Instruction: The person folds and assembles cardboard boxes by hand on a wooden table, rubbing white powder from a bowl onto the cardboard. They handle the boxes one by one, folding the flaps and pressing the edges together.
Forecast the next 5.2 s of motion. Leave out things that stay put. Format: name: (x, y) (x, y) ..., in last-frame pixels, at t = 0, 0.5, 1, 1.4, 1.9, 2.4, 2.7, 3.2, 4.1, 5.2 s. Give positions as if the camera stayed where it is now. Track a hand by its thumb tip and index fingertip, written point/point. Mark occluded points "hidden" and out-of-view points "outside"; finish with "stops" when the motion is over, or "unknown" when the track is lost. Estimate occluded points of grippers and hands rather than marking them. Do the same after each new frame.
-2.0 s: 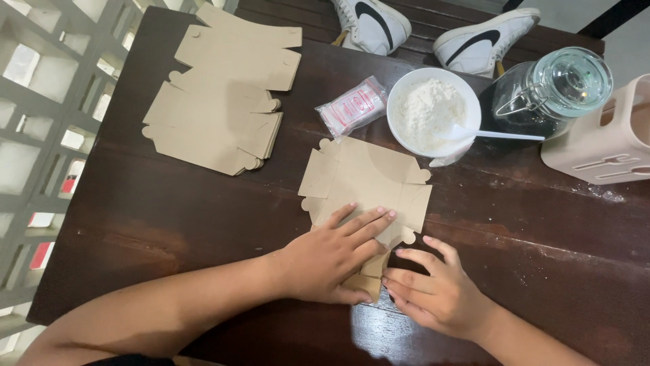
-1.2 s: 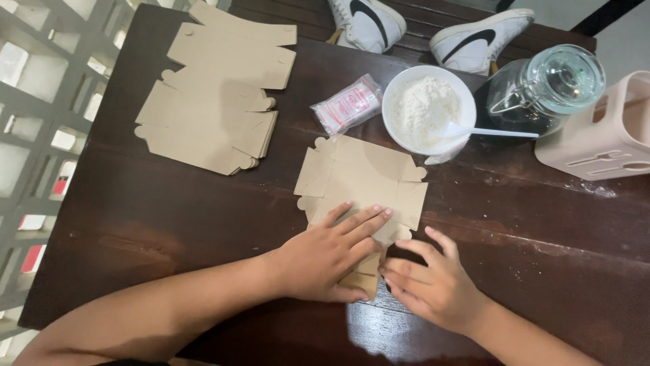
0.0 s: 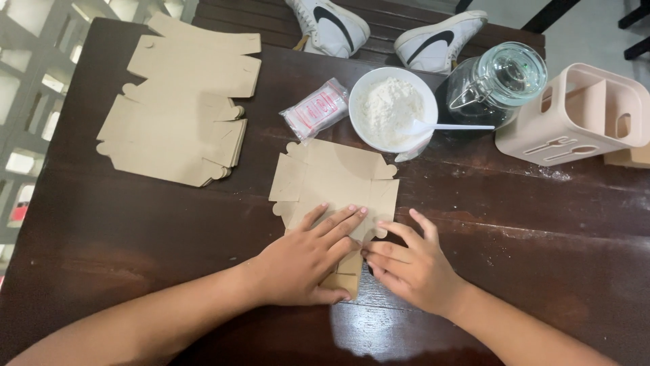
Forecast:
right hand: (370, 261)/(366, 259) (368, 268)/(364, 264) (368, 275)/(364, 270) (367, 264)/(365, 262) (363, 281)/(363, 278) (368, 284)/(365, 281) (367, 263)/(366, 263) (368, 276)/(363, 274) (368, 277)/(364, 278) (368, 270)/(366, 269)

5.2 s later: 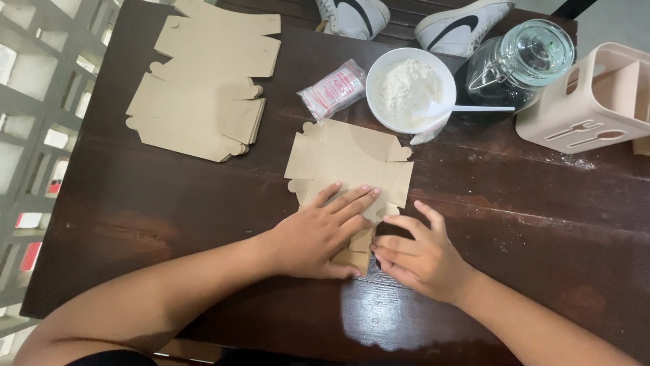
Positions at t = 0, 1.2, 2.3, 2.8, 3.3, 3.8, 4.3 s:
right hand: (377, 254)/(375, 253) (378, 245)/(373, 242) (376, 266)/(372, 266) (378, 262)/(374, 262) stops

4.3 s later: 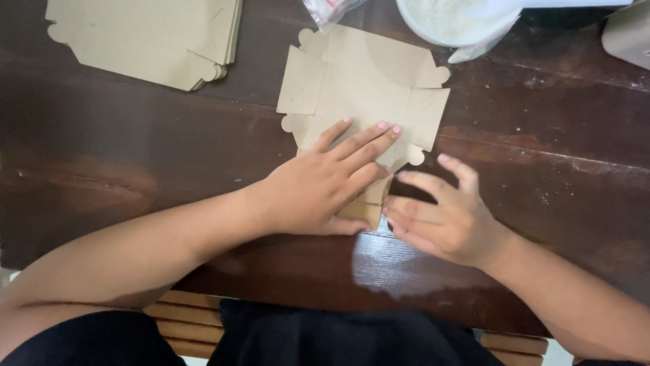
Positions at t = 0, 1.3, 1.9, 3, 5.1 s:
flat brown cardboard box blank: (355, 122) (360, 138) (358, 140) (355, 140) (343, 205)
left hand: (374, 230)/(378, 175) (369, 231)/(384, 182) (373, 239)/(389, 185) (377, 234)/(394, 168) (385, 243)/(394, 213)
right hand: (387, 215)/(388, 216) (388, 261)/(384, 248) (442, 183)/(425, 148) (391, 242)/(383, 229) (383, 225)/(382, 215)

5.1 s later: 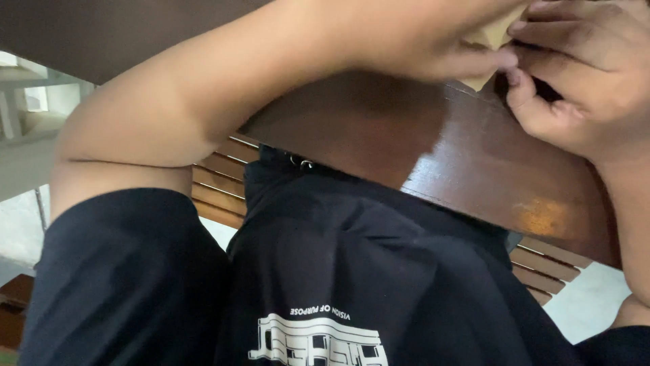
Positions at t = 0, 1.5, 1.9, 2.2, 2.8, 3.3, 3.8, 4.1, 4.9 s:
flat brown cardboard box blank: (462, 15) outside outside outside outside outside outside outside outside
right hand: (509, 63)/(507, 53) (501, 62)/(501, 63) (503, 64)/(503, 58) (542, 11)/(535, 15) (515, 53)/(521, 54) (511, 55)/(518, 58) (522, 44)/(522, 44) (556, 0)/(549, 0) (522, 42)/(519, 42)

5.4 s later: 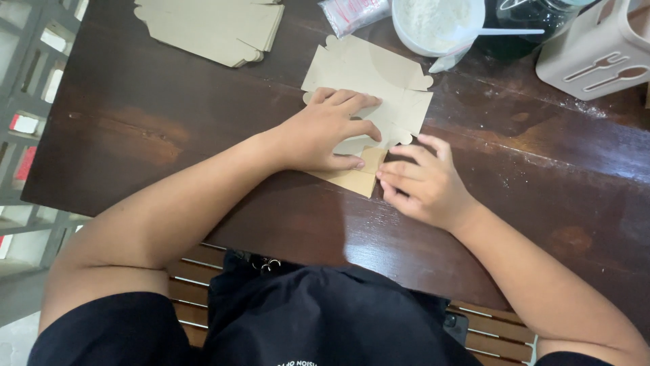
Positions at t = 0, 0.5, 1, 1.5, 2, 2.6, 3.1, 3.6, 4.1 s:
right hand: (382, 180)/(380, 178) (381, 181)/(379, 180) (382, 176)/(381, 175) (382, 171)/(381, 170) (384, 173)/(382, 171) (386, 164)/(385, 162) (385, 162)/(385, 161) (384, 166)/(383, 166) (385, 174)/(383, 172)

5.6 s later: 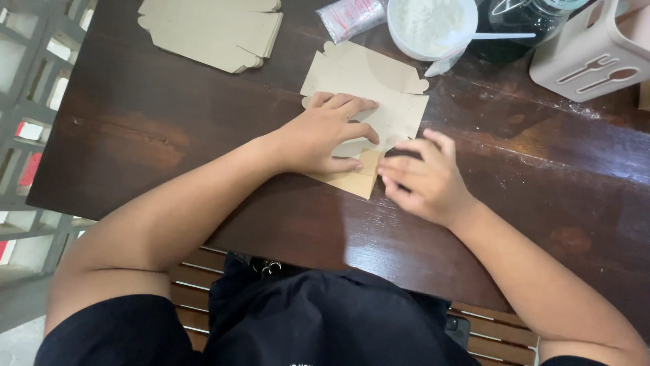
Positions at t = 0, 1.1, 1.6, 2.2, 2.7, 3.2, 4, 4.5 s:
right hand: (383, 174)/(381, 174) (379, 189)/(375, 189) (378, 188)/(377, 189) (378, 184)/(378, 184) (379, 182)/(377, 181) (381, 179)/(380, 177) (381, 189)/(376, 187) (379, 193)/(375, 191)

